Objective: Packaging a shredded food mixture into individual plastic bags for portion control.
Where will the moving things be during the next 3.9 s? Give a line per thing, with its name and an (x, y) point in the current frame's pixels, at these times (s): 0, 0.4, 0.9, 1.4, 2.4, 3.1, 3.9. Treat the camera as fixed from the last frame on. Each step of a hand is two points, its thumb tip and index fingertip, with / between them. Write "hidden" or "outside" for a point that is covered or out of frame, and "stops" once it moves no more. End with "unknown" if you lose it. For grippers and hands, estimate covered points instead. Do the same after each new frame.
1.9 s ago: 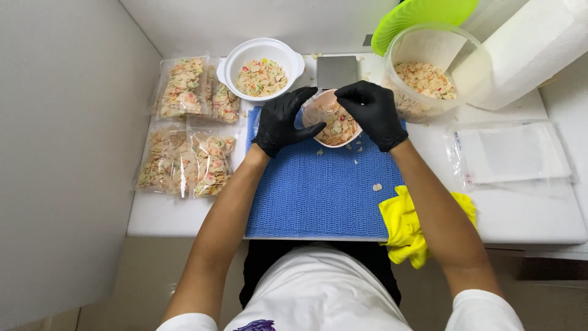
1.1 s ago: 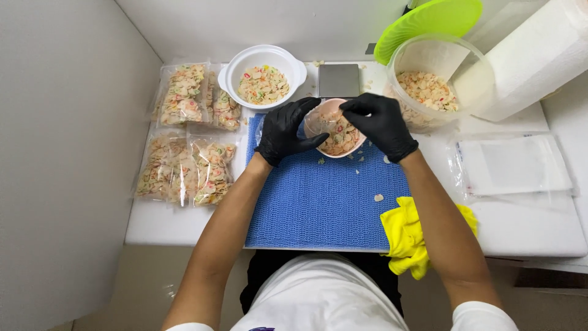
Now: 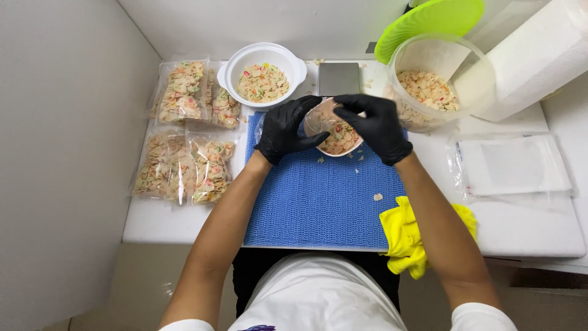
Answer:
right hand: (334, 110)/(335, 101) (335, 129)/(334, 124) (335, 107)/(333, 102) (337, 119)/(336, 115) (339, 111)/(335, 104) (332, 113)/(330, 103) (330, 116)/(331, 105)

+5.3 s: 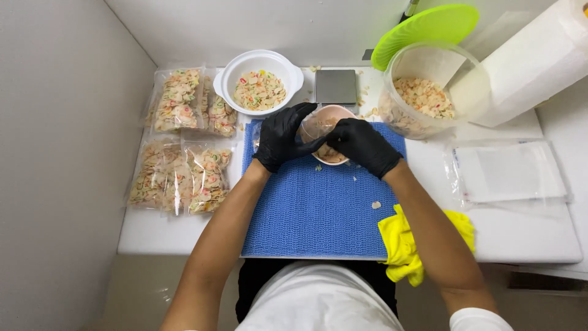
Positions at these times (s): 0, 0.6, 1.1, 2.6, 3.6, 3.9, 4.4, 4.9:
right hand: (330, 144)/(330, 141) (333, 138)/(332, 128) (336, 130)/(336, 127) (333, 141)/(331, 137) (333, 112)/(336, 106) (333, 141)/(330, 133) (342, 112)/(343, 110) (339, 136)/(337, 131)

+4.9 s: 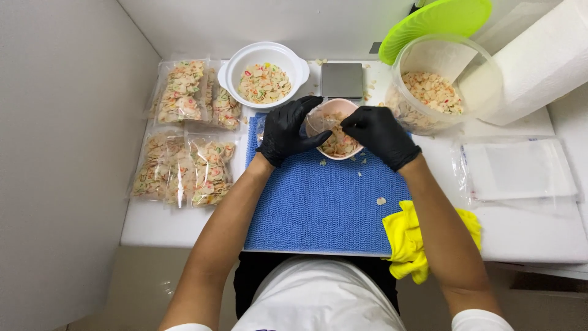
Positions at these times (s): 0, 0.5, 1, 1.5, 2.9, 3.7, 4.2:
right hand: (345, 130)/(343, 125) (339, 140)/(335, 129) (346, 110)/(345, 102) (344, 134)/(343, 129) (335, 142)/(335, 131) (356, 99)/(351, 93) (336, 130)/(338, 127)

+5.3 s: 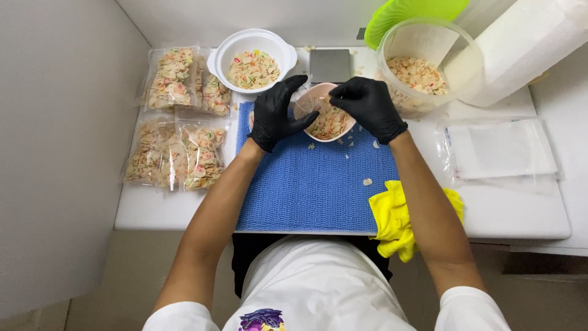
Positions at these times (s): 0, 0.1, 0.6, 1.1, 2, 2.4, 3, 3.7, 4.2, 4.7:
right hand: (329, 102)/(332, 96) (328, 95)/(332, 87) (324, 84)/(327, 76) (319, 124)/(319, 120) (315, 122)/(318, 114) (337, 96)/(337, 90) (328, 112)/(325, 107) (333, 113)/(329, 109) (332, 93)/(330, 86) (328, 91)/(328, 83)

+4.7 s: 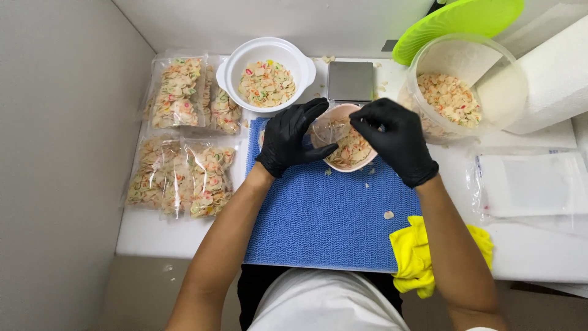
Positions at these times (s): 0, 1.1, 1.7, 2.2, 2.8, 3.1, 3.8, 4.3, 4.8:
clear plastic bag: (324, 131) (326, 129) (333, 124) (332, 130) (319, 135) (310, 140) (344, 98) (359, 106) (358, 117)
left hand: (336, 144)/(326, 104) (337, 144)/(327, 106) (345, 141)/(338, 92) (341, 153)/(339, 97) (323, 108)/(315, 95) (275, 189)/(268, 187) (250, 174)/(261, 154) (251, 147)/(257, 152) (259, 211)/(253, 194)
right hand: (351, 123)/(352, 115) (352, 113)/(352, 107) (354, 132)/(353, 127) (360, 111)/(360, 104) (352, 146)/(355, 140) (352, 130)/(346, 108) (416, 88)/(425, 60) (414, 99)/(422, 73) (415, 99)/(421, 77)

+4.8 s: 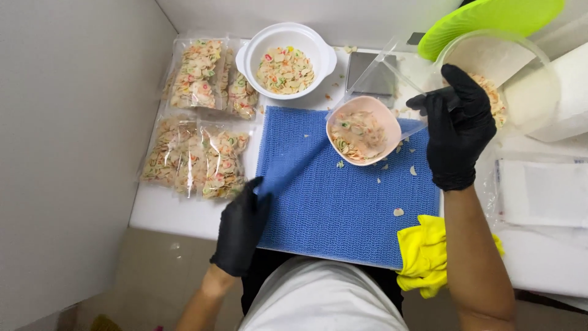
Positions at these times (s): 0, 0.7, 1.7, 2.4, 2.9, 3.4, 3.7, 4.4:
clear plastic bag: (375, 109) (334, 91) (336, 125) (342, 121) (340, 118) (341, 131) stops
left hand: (267, 197)/(262, 180) (322, 143)/(310, 59) (344, 168)/(347, 80) (352, 155)/(357, 85) (352, 152)/(352, 81) (352, 160)/(354, 99) stops
right hand: (437, 94)/(445, 70) (406, 95)/(399, 86) (349, 125)/(353, 115) (336, 147)/(342, 130) (348, 143)/(346, 133) (358, 138)/(360, 133) (367, 126)/(368, 119) (364, 146)/(360, 141)

